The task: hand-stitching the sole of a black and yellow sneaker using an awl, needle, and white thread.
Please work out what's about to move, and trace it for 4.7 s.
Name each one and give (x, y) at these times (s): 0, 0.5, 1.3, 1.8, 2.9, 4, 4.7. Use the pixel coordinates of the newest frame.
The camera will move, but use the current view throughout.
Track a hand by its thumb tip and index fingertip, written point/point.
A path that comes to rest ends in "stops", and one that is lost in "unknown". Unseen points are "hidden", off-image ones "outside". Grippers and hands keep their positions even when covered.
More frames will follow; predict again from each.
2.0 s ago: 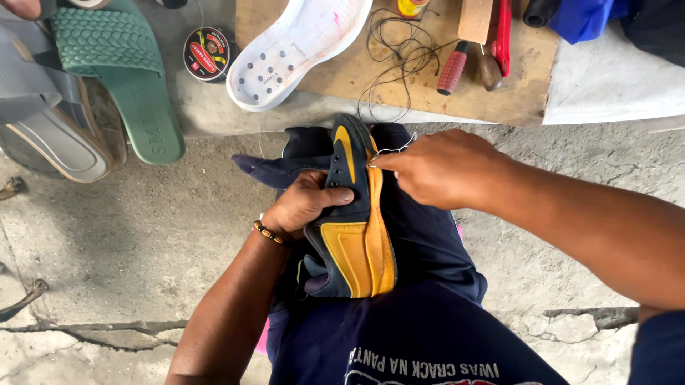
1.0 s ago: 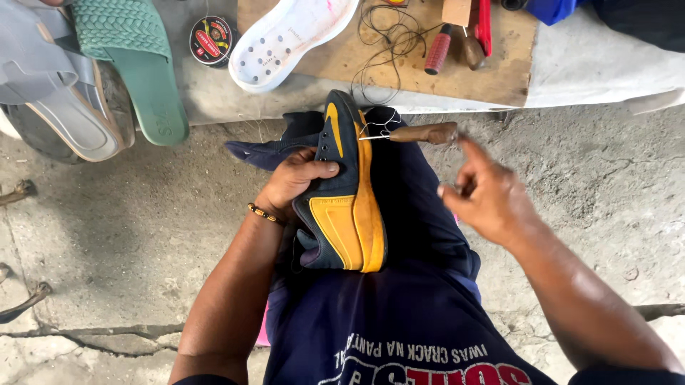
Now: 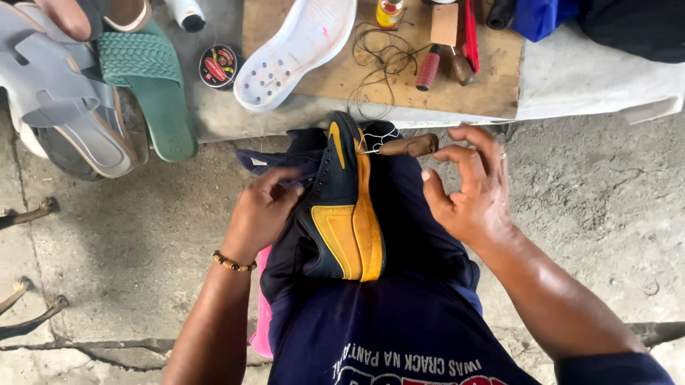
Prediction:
black and yellow sneaker: (345, 201) (345, 201) (345, 199) (345, 198) (344, 197) (347, 215) (343, 210)
wooden-handled stitching awl: (405, 147) (372, 152) hidden hidden (385, 149) (450, 170) (436, 143)
white thread: (380, 137) (301, 179) (342, 154) (365, 140) (374, 153) (430, 160) (393, 140)
left hand: (300, 186)/(298, 174) (279, 187)/(279, 184) (328, 170)/(341, 164) (331, 177)/(340, 170) (282, 180)/(273, 189) (375, 136)/(375, 137) (370, 145)/(376, 127)
right hand: (429, 169)/(439, 157) (376, 155)/(386, 154) (364, 155)/(374, 151) (365, 155)/(382, 149) (387, 148)/(381, 143) (412, 194)/(402, 147) (411, 136)/(400, 124)

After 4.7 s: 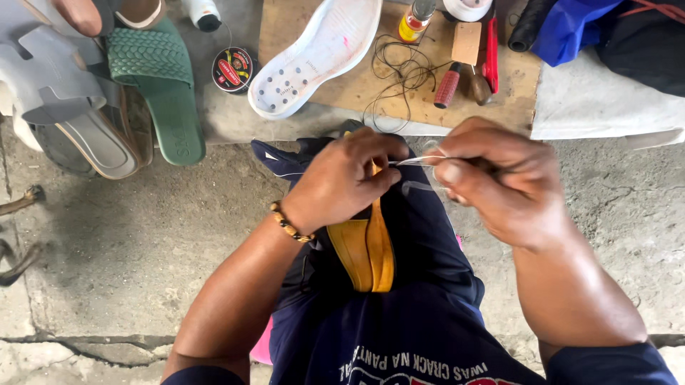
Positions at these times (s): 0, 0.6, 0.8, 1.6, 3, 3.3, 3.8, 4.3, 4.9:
black and yellow sneaker: (362, 231) (366, 251) (366, 251) (362, 216) (357, 211) stops
wooden-handled stitching awl: (471, 176) (494, 161) (501, 157) (517, 162) (440, 186) (455, 167) (422, 161) (397, 171) (398, 169)
white thread: (415, 161) (472, 137) (421, 145) (418, 149) (399, 110) (405, 137) (469, 112) (471, 122) (472, 119)
left hand: (394, 168)/(402, 151) (452, 145)/(467, 118) (358, 138)/(363, 121) (407, 158)/(385, 161) (418, 75)/(421, 91) (335, 116)/(337, 93) (327, 176)/(323, 171) (342, 180)/(342, 171) (286, 175)/(284, 191)
right hand: (446, 168)/(434, 155) (410, 159)/(411, 158) (466, 133)/(456, 121) (480, 130)/(476, 123) (413, 188)/(413, 162) (448, 116)/(436, 124) (413, 165)/(401, 138) (382, 175)/(391, 178) (366, 177)/(393, 178)

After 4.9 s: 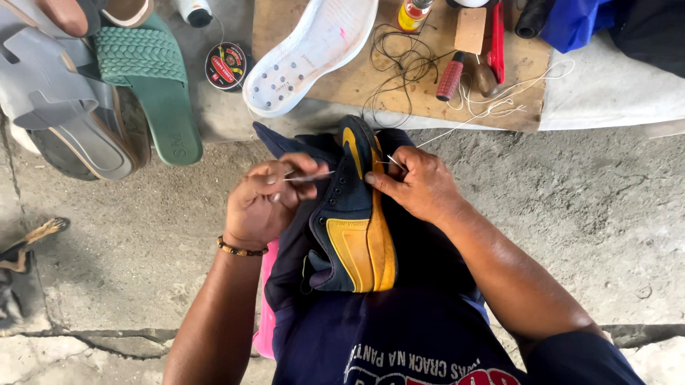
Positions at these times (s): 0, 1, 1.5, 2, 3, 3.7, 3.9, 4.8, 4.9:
wooden-handled stitching awl: (399, 167) (398, 169) (445, 157) (410, 184) (409, 183) (407, 175) (407, 178) (390, 171) (389, 170)
white thread: (476, 113) (475, 113) (438, 136) (466, 110) stops
left hand: (283, 177)/(281, 193) (308, 175)/(303, 177) (348, 181)/(361, 182) (358, 197)/(363, 190) stops
right hand: (366, 176)/(394, 176) (371, 177)/(392, 164) (441, 160)/(447, 115) (416, 194)/(394, 169) (418, 193)/(396, 173) (422, 186)/(396, 168) (419, 189)/(395, 169) (424, 183)/(391, 172) (423, 181)/(391, 172)

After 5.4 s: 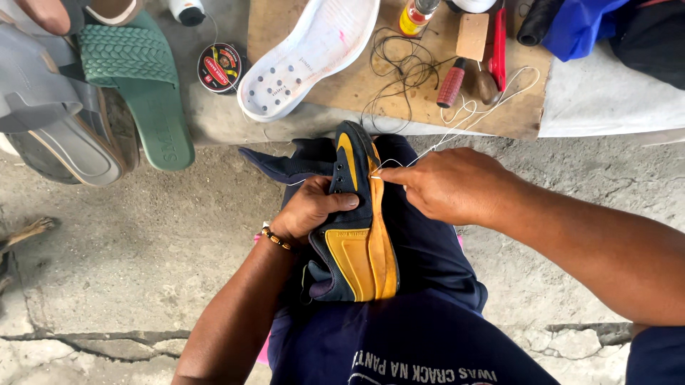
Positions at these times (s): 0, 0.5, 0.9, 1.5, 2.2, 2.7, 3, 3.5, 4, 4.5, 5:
black and yellow sneaker: (355, 219) (354, 217) (354, 220) (355, 218) (354, 216) (354, 219) (354, 219) (354, 219) (358, 232) stops
wooden-handled stitching awl: (379, 178) (396, 173) (398, 175) (398, 178) (398, 181) (406, 181) (402, 169) (411, 181) (425, 174) (449, 196) (441, 164)
white thread: (469, 115) (467, 111) (467, 116) (467, 114) (472, 112) (414, 150) (417, 147) (416, 150) (410, 154) (415, 121) (393, 146)
left hand: (359, 204)/(362, 194) (316, 173)/(318, 164) (308, 186)/(307, 182) (335, 178)/(340, 178) (339, 179)/(340, 183) (290, 173)/(280, 183) (295, 171)/(287, 169) (322, 175)/(328, 157) (377, 178)/(388, 159) (389, 149)/(389, 151) (369, 151)/(372, 147)
right hand: (412, 189)/(382, 181) (409, 181)/(390, 174) (405, 182)/(394, 172) (380, 180)/(394, 178) (377, 196)/(401, 179) (403, 189)/(396, 180) (414, 172)/(403, 165) (410, 185)/(398, 179) (425, 179)/(444, 103) (417, 202)/(424, 144) (401, 164)/(394, 162)

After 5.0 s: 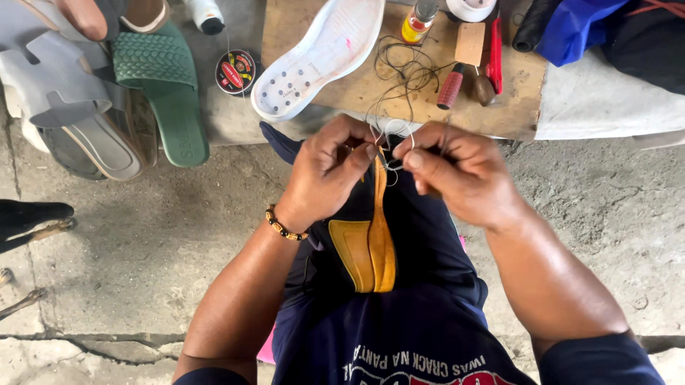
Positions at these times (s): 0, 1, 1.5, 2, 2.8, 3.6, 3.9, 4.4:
wooden-handled stitching awl: (441, 155) (432, 150) (453, 138) (470, 127) (411, 170) (405, 172) (393, 177) (433, 169)
white thread: (396, 139) (401, 127) (467, 117) (440, 108) (451, 113) stops
left hand: (373, 141)/(376, 138) (387, 140)/(390, 109) (454, 141)/(461, 124) (340, 152)/(342, 133) (331, 182)/(324, 189) (336, 185)/(333, 188) (323, 179)/(309, 193) (366, 186)/(361, 182)
right hand: (403, 155)/(397, 154) (408, 154)/(398, 149) (498, 106)/(509, 94) (460, 128)/(474, 80) (388, 175)/(389, 169) (388, 174)/(389, 171) (384, 176)/(390, 176) (420, 169)/(416, 149)

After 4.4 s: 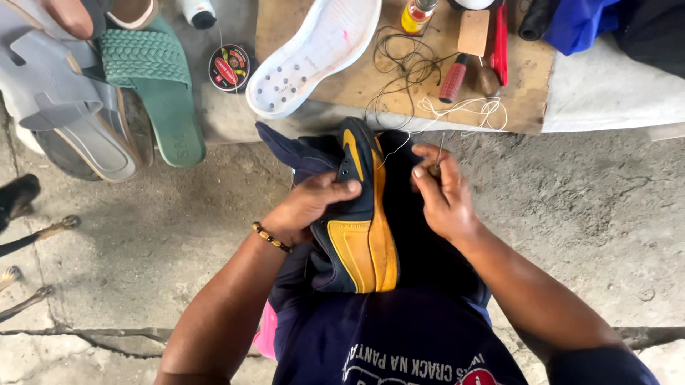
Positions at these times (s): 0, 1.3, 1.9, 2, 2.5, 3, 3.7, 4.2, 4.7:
wooden-handled stitching awl: (436, 166) (409, 185) (391, 175) (391, 175) (385, 172) (407, 173) (404, 171) (401, 170) (447, 202)
white thread: (452, 110) (452, 110) (452, 110) (452, 110) (452, 110) (452, 110) (460, 107) (458, 107) (413, 154)
left hand: (366, 184)/(361, 178) (363, 205)/(363, 187) (366, 205)/(364, 188) (365, 205)/(364, 188) (365, 203)/(363, 185) (325, 179)/(321, 172) (347, 179)/(354, 177) (352, 187)/(357, 184) (337, 175)/(334, 183)
right hand: (422, 166)/(419, 144) (423, 197)/(401, 177) (423, 184)/(392, 177) (422, 184)/(391, 176) (414, 184)/(385, 175) (412, 181)/(402, 173) (387, 176)/(402, 180) (387, 176)/(417, 174) (436, 165)/(424, 190)

